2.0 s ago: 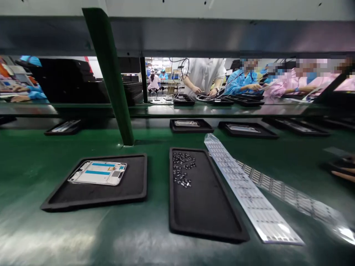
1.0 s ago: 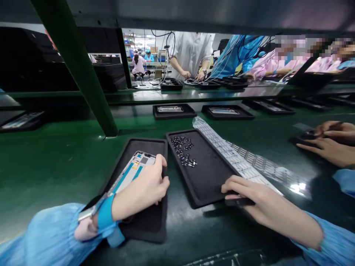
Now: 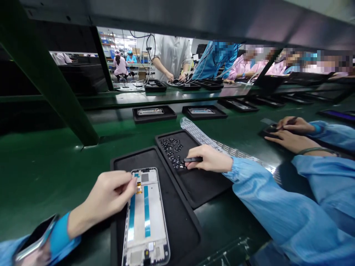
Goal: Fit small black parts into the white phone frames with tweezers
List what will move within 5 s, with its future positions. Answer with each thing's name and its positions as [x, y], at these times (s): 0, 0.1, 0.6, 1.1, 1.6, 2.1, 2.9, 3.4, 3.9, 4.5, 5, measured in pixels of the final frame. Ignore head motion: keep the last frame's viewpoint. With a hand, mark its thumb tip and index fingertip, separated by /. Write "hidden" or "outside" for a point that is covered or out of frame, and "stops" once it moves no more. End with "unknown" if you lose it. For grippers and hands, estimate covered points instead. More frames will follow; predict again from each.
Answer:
black tweezers: [192, 160] [192, 161] [191, 165] [192, 161] [150, 159] [152, 154] [145, 171] [143, 174] [139, 159] [140, 171] [139, 175]
white phone frame: [145, 216] [145, 216] [145, 216] [145, 216] [145, 216] [145, 216] [148, 216] [149, 219] [155, 211] stops
left hand: [134, 183]/[118, 201] [139, 173]/[123, 188] [141, 173]/[127, 187] [141, 173]/[129, 187] [142, 175]/[142, 177] [138, 168]/[139, 172] [134, 176]/[135, 177] [134, 179]/[133, 179] [133, 172]/[131, 177] [128, 175]/[131, 176] [131, 174]/[135, 175]
right hand: [187, 167]/[187, 167] [187, 167]/[187, 168] [187, 169]/[185, 168] [188, 166]/[186, 167] [147, 173]/[145, 175] [141, 165]/[141, 168] [147, 174]/[144, 174] [144, 178]/[142, 177] [140, 166]/[140, 169] [141, 173]/[139, 171] [141, 173]/[139, 172]

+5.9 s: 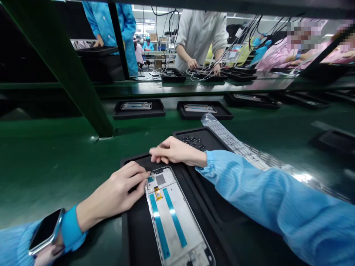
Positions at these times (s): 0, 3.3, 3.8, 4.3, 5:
black tweezers: [161, 149] hidden hidden hidden [215, 157]
black tray with phone frame: [171, 211] [141, 134] [136, 113] [126, 109] [126, 109]
white phone frame: [175, 218] [141, 133] [136, 119] [131, 106] [131, 106]
black tray with phone frame: [139, 109] hidden [168, 96] [151, 214] [162, 213]
left hand: [145, 180]/[153, 178] [138, 163]/[140, 162] [135, 113]/[134, 112] [130, 159]/[134, 146] [131, 157]/[136, 153]

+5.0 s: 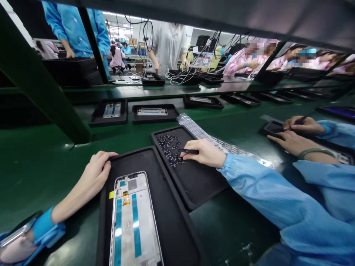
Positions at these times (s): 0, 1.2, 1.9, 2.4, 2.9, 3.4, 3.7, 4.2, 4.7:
black tweezers: [189, 151] [140, 188] [137, 167] [130, 172] [124, 182] [131, 161] [130, 158] [135, 155] [129, 160]
left hand: [111, 161]/[118, 156] [124, 177]/[126, 181] [119, 181]/[124, 178] [119, 180]/[126, 176] [116, 184]/[129, 177] [120, 184]/[129, 182] [122, 184]/[127, 184] [126, 177]/[130, 179] [126, 184]/[127, 187]
right hand: [183, 157]/[181, 158] [126, 179]/[125, 179] [134, 176]/[133, 178] [133, 177]/[133, 178] [134, 182]/[132, 179] [135, 175]/[133, 178] [134, 176]/[134, 176] [134, 175]/[131, 175] [133, 177]/[134, 178]

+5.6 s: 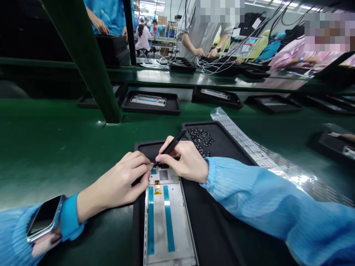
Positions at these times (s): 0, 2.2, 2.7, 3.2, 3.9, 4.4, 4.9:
black tweezers: [172, 146] hidden [229, 113] [223, 124] [217, 137] [212, 140] [205, 132]
black tray with phone frame: [175, 207] [160, 137] [158, 114] [155, 88] stops
black tray with phone frame: [151, 102] hidden [178, 109] [121, 198] [178, 196] stops
left hand: [149, 172]/[156, 172] [149, 169]/[147, 171] [147, 107]/[146, 103] [134, 133]/[135, 135] [150, 138]/[151, 135] stops

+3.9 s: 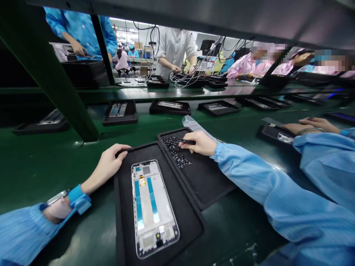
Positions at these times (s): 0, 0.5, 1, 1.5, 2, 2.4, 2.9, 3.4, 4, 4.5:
black tweezers: [187, 142] [184, 145] [178, 139] [179, 141] [182, 148] [178, 143] [179, 143] [149, 147] [150, 150] [152, 154]
left hand: [129, 151]/[131, 149] [130, 151]/[132, 149] [130, 151]/[132, 148] [130, 151]/[132, 148] [130, 151]/[132, 149] [130, 151]/[132, 148] [130, 151]/[132, 149] [143, 160]/[144, 158] [139, 157]/[143, 156] [139, 158]/[142, 159]
right hand: [181, 146]/[180, 147] [178, 148]/[178, 148] [180, 150]/[179, 149] [182, 151]/[179, 150] [181, 150]/[179, 152] [183, 150]/[179, 151] [184, 152]/[182, 152] [151, 154]/[148, 155] [147, 157]/[146, 158] [148, 158]/[146, 158]

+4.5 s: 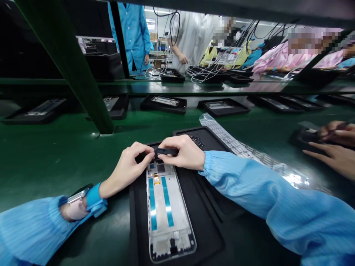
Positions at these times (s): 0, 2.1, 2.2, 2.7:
black tweezers: [166, 151] [195, 137] [194, 136] [208, 120]
right hand: [162, 155]/[160, 155] [190, 145]/[190, 145] [190, 144]/[190, 143] [201, 130]/[202, 131]

